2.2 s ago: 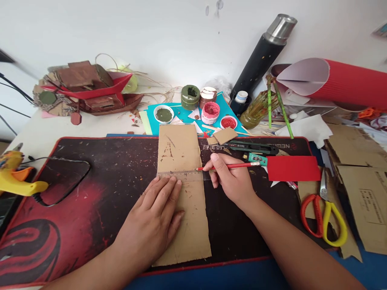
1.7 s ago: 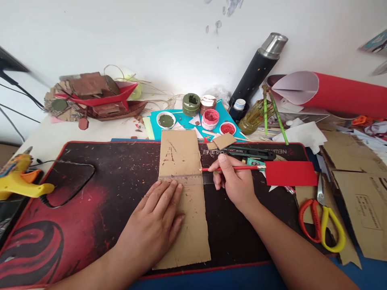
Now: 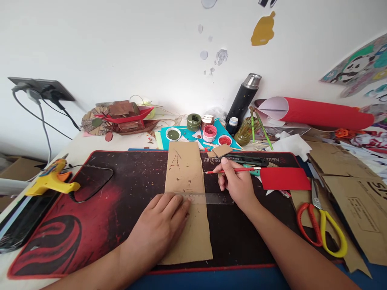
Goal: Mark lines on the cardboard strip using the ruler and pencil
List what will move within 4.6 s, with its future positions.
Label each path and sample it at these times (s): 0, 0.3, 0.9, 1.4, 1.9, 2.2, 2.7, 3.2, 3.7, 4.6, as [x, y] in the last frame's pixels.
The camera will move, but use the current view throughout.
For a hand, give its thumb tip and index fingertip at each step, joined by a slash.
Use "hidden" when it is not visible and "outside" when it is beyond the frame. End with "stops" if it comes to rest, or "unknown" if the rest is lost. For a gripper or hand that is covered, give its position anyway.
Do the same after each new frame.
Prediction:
clear plastic ruler: [203, 199] [204, 198] [198, 197] [199, 197] [199, 197] [200, 197] [200, 198] [200, 198] [200, 198] [194, 186]
left hand: [185, 212]/[190, 202] [184, 211]/[190, 201] [185, 210]/[191, 200] [186, 211]/[190, 197] [185, 209]/[190, 196] [186, 209]/[190, 196] [186, 210]/[190, 195] [184, 210]/[191, 195] [185, 210]/[190, 195] [183, 209]/[187, 189]
right hand: [222, 156]/[215, 173] [220, 157]/[214, 174] [217, 157]/[212, 175] [216, 158]/[211, 177] [215, 159]/[210, 176] [215, 158]/[210, 176] [214, 159]/[209, 176] [213, 160]/[209, 177] [213, 159]/[209, 177] [218, 158]/[212, 175]

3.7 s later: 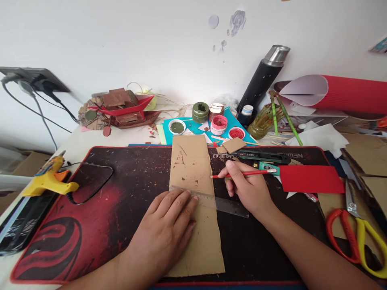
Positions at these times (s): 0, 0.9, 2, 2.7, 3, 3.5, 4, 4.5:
clear plastic ruler: [209, 202] [201, 187] [201, 185] stops
left hand: [192, 216]/[197, 198] [190, 214]/[194, 191] stops
right hand: [225, 159]/[219, 178] [233, 158]/[223, 176] [233, 158]/[224, 176] [231, 159]/[222, 178] stops

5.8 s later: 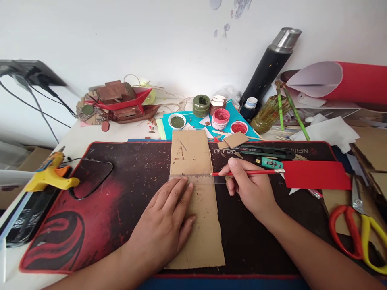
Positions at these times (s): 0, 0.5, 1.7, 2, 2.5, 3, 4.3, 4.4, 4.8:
right hand: [228, 156]/[220, 177] [227, 157]/[220, 177] [229, 156]/[221, 176] [227, 157]/[219, 176] [222, 160]/[215, 176] stops

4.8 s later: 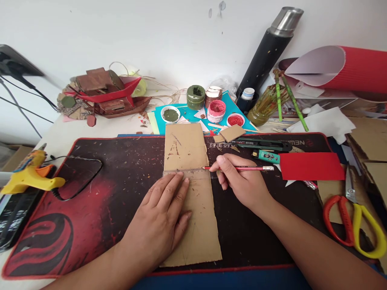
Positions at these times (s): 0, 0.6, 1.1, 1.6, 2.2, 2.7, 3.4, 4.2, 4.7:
red pencil: [237, 168] [238, 168] [236, 171] [224, 175] [227, 176] [229, 175] [233, 175] [233, 179] [230, 181]
yellow hot glue gun: [31, 176] [31, 176] [31, 176] [31, 176] [31, 176] [31, 176] [31, 176] [64, 158] [82, 148]
left hand: [186, 207]/[189, 180] [185, 207]/[189, 180] [185, 207]/[189, 180] [186, 207]/[190, 181] [190, 209]/[190, 180] [187, 207]/[189, 180] [179, 203]/[182, 176] unknown

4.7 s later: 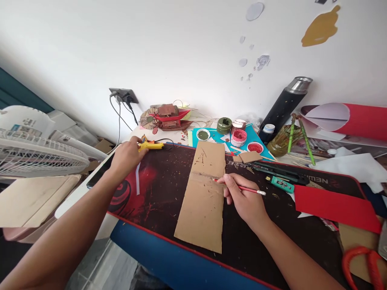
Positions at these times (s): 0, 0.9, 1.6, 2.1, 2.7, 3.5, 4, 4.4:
red pencil: [238, 186] [243, 187] [247, 179] [245, 178] [245, 180] [246, 181] [245, 181] [252, 180]
clear plastic ruler: [210, 178] [209, 180] [213, 181] [212, 183] [212, 185] [212, 187] [211, 188] [214, 189]
left hand: [147, 148]/[142, 141] [198, 178]/[194, 180] [193, 191]/[202, 182] [192, 194]/[203, 184] [193, 194]/[203, 184] [192, 195]/[203, 187] [192, 196]/[204, 189] [193, 197]/[204, 191]
right hand: [224, 173]/[217, 185] [226, 172]/[219, 183] [233, 165]/[224, 177] [233, 165]/[223, 177] [232, 167]/[223, 178] [232, 168]/[223, 179] [232, 168]/[223, 180] [239, 165]/[228, 177]

